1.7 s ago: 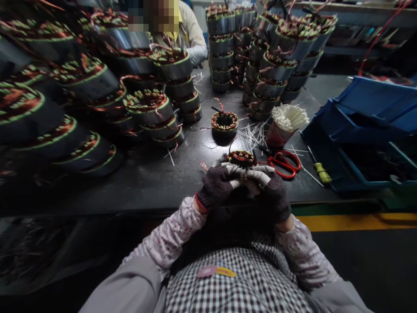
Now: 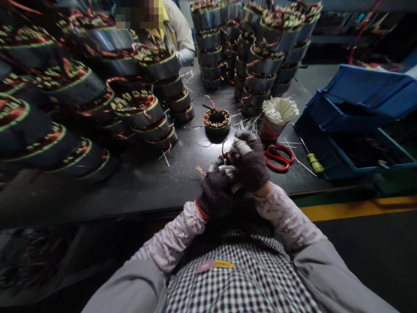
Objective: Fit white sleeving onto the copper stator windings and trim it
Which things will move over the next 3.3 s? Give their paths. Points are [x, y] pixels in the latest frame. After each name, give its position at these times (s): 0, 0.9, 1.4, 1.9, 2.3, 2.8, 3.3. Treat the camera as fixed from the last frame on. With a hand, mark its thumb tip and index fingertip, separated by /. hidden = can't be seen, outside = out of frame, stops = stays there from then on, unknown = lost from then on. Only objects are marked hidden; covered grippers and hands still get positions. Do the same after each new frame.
white sleeve: hidden hidden hidden hidden [250, 195] [242, 184] [238, 179]
left hand: [243, 182]/[244, 178] [218, 178]/[231, 181] [228, 184]/[234, 182] [236, 180]/[238, 177] [229, 178]/[232, 169] [235, 178]/[236, 180] [235, 181]/[238, 179]
right hand: [239, 139]/[236, 142] [244, 163]/[243, 150] [283, 122]/[282, 123] unknown

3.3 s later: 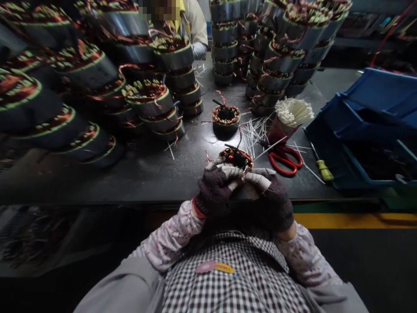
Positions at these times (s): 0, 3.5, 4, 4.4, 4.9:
white sleeve: hidden hidden [238, 191] [237, 179] [235, 175]
left hand: [239, 179]/[243, 177] [229, 167]/[232, 158] [230, 168]/[231, 158] [229, 169]/[230, 160] [232, 171]/[234, 172]

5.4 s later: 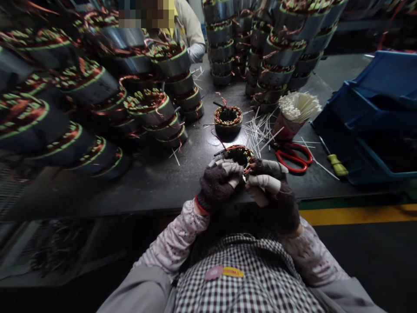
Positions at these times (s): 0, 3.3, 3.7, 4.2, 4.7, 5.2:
copper-wound stator: [237, 161] [230, 97] [226, 105] stops
copper-wound stator: [149, 106] [149, 106] [174, 123] [202, 143] [230, 162] [231, 161]
red-handled scissors: [291, 156] [276, 158] [276, 158] [275, 159] [284, 158] [284, 158]
left hand: [239, 174]/[242, 174] [235, 116]/[230, 107] [192, 103]/[166, 81] unknown
right hand: [248, 179]/[243, 179] [274, 156]/[273, 151] [276, 157]/[274, 153] [277, 157]/[274, 154] [265, 171]/[262, 158] [261, 149]/[262, 146]

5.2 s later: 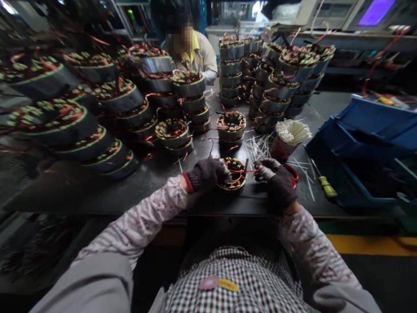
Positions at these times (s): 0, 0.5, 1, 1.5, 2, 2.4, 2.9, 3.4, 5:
copper-wound stator: [231, 174] [232, 174] [232, 177] [234, 176] [233, 179] [230, 178] [230, 176] [231, 180] [240, 184]
left hand: [221, 178]/[227, 183] [237, 189]/[237, 189] [234, 169]/[237, 161] [229, 187]/[233, 170] [234, 188]/[234, 186] [235, 192]/[236, 190] [236, 193]/[238, 191] [237, 194]/[236, 186] [237, 191]/[238, 182]
right hand: [258, 166]/[259, 164] [287, 144]/[289, 143] [321, 164]/[325, 168] unknown

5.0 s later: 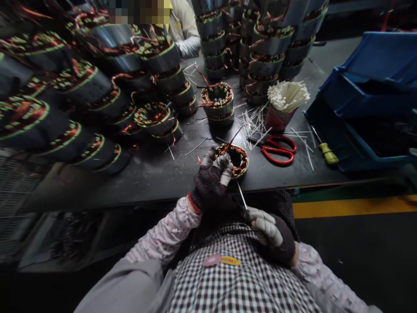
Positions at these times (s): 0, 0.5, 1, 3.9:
left hand: [228, 169]/[230, 160] [232, 166]/[232, 161] [234, 173]/[237, 172] [232, 163]/[233, 147]

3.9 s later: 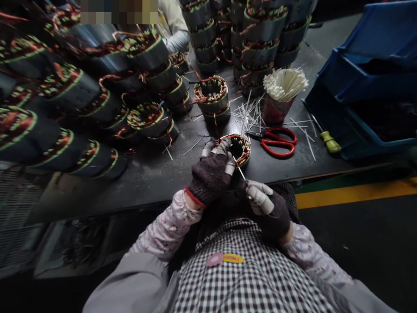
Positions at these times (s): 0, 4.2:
left hand: [231, 159]/[231, 143] [241, 175]/[237, 157]

